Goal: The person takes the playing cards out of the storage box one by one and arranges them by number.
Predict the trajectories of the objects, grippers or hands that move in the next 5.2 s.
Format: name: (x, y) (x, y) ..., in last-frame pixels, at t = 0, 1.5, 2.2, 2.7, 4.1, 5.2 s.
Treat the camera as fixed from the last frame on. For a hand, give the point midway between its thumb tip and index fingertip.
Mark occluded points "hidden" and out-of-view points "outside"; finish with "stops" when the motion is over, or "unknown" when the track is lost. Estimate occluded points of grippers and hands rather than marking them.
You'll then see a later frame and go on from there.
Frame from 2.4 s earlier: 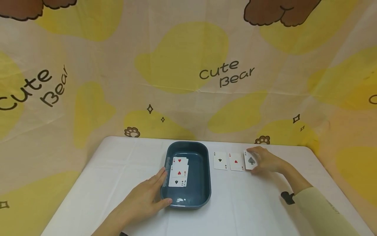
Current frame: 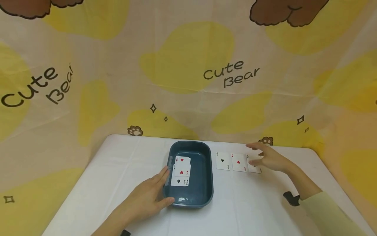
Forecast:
right hand: (246, 154) (203, 150) (186, 157) (178, 159) (177, 166) (177, 166)

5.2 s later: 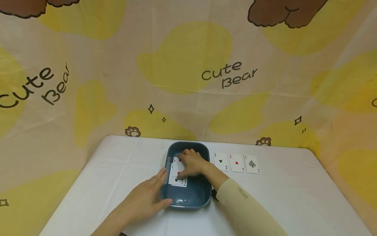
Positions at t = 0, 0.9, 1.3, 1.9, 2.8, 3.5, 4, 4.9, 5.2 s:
two of hearts playing card: (179, 167) (180, 164) (184, 163) (190, 165) (208, 169) (221, 178) (225, 182) stops
right hand: (175, 167) (175, 165) (179, 164) (185, 166) (203, 170) (215, 179) (220, 183) stops

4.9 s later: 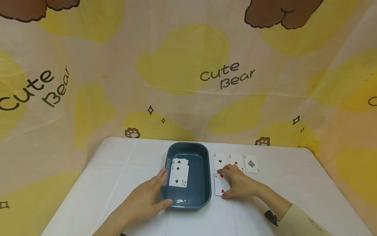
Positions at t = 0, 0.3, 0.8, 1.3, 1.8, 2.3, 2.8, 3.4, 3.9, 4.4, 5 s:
right hand: (217, 185) (218, 183) (218, 183) (218, 181) (217, 173) (209, 167) (199, 164) (188, 166) (181, 165) (174, 166) (172, 174)

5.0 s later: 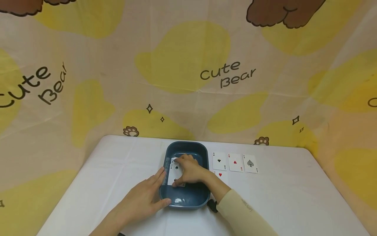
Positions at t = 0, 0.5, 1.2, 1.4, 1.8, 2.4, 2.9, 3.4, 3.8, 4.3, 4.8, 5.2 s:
two of spades playing card: (176, 174) (175, 174) (175, 173) (176, 172) (180, 168) (187, 168) (195, 168) (204, 168) (214, 169) (225, 169) (235, 172) (239, 177)
right hand: (171, 173) (172, 176) (171, 175) (172, 173) (176, 170) (183, 169) (191, 170) (200, 169) (209, 170) (222, 171) (231, 173) (236, 178)

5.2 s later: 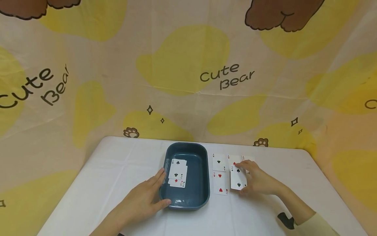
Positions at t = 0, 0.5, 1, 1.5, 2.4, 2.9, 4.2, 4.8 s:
right hand: (235, 179) (236, 185) (235, 187) (235, 188) (228, 166) (214, 161) (184, 161) (171, 164)

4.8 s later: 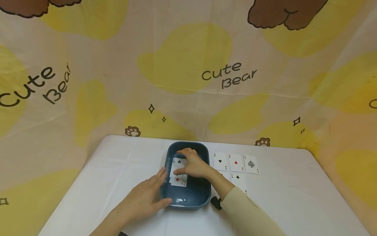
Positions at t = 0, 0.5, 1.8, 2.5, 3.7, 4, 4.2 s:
two of clubs playing card: (178, 167) (178, 167) (177, 169) (177, 167) (188, 165) (193, 167) (198, 168)
right hand: (173, 163) (174, 167) (174, 170) (174, 168) (183, 166) (188, 168) (193, 169)

